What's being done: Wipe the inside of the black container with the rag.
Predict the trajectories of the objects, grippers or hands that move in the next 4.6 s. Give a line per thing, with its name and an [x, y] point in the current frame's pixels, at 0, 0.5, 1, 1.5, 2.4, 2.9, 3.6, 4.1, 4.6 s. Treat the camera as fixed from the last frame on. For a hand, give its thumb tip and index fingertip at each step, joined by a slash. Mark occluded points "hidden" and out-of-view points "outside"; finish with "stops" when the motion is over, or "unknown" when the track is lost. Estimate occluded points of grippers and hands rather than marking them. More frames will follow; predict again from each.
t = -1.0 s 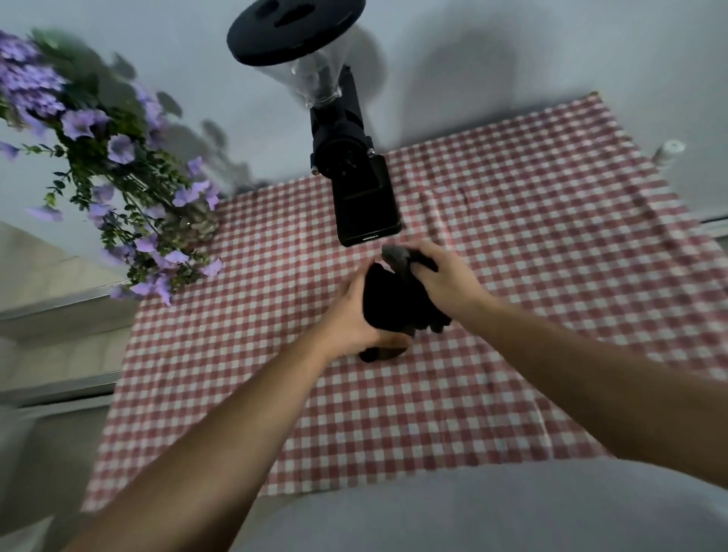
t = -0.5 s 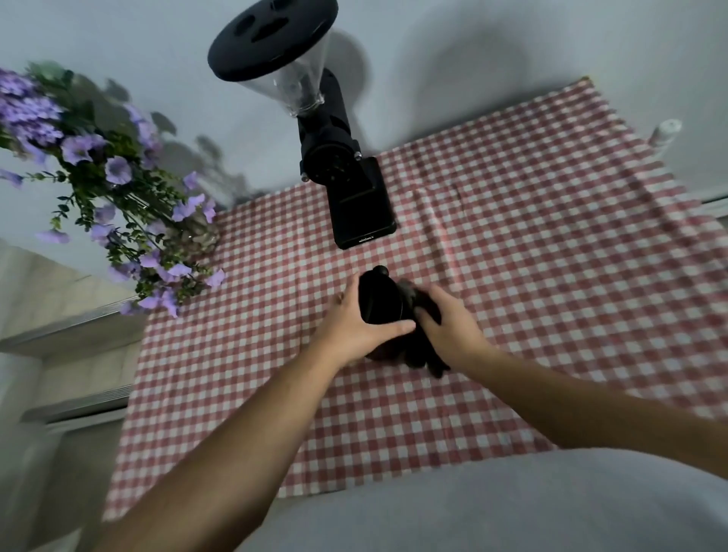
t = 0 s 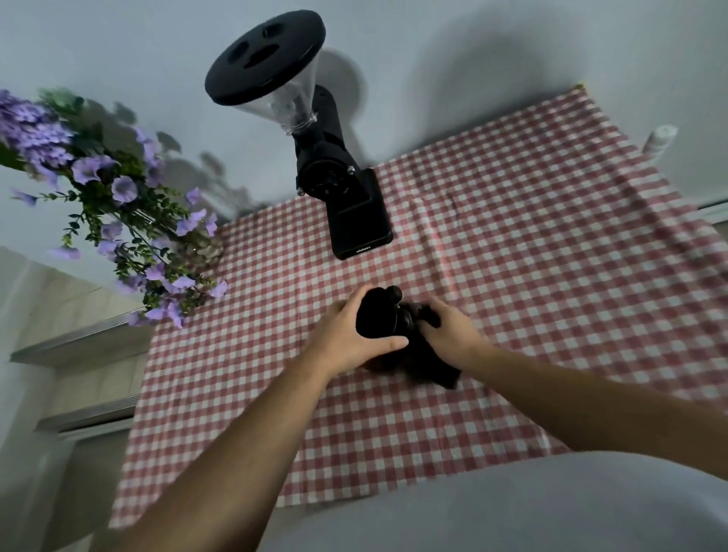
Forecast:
black container: [381, 322] [368, 330] [379, 327] [379, 328] [372, 326] stops
dark rag: [431, 355] [453, 367] [443, 379] [435, 305] [439, 340] [446, 341] [438, 289] [440, 301] [479, 272]
left hand: [406, 340]/[378, 285] [388, 350]/[334, 281] [399, 337]/[336, 277] [395, 374]/[364, 283] [398, 366]/[359, 284] [399, 362]/[357, 286] [401, 362]/[356, 289] [400, 365]/[358, 287] [395, 360]/[356, 282]
right hand: [418, 316]/[409, 307] [429, 319]/[415, 323] [415, 332]/[406, 332] [420, 279]/[404, 274] [400, 337]/[388, 340] [399, 334]/[391, 326] [402, 266]/[397, 270] [429, 279]/[415, 269] [472, 245]/[448, 230]

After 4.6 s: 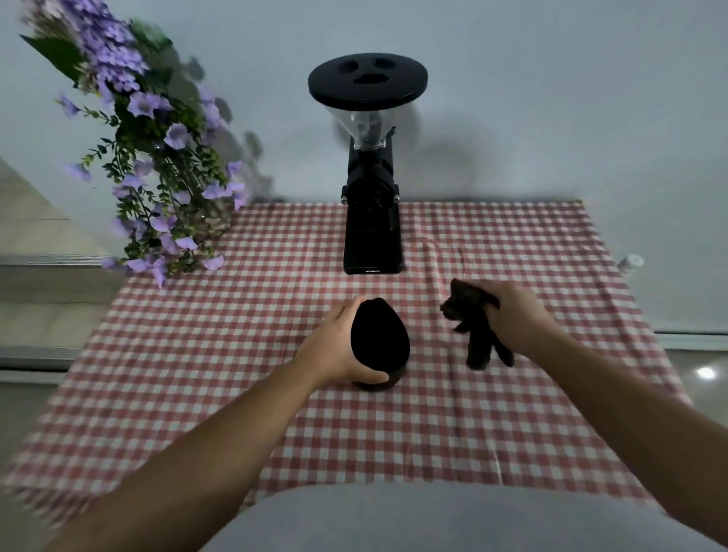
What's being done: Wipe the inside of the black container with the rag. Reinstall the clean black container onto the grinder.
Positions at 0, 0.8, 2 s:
black container: [380, 340] [371, 343] [371, 278]
dark rag: [477, 323] [462, 357] [462, 357]
left hand: [390, 379]/[372, 297] [380, 378]/[337, 354] [331, 264]/[335, 255]
right hand: [483, 297]/[465, 278] [387, 301]/[371, 297] [407, 268]/[400, 263]

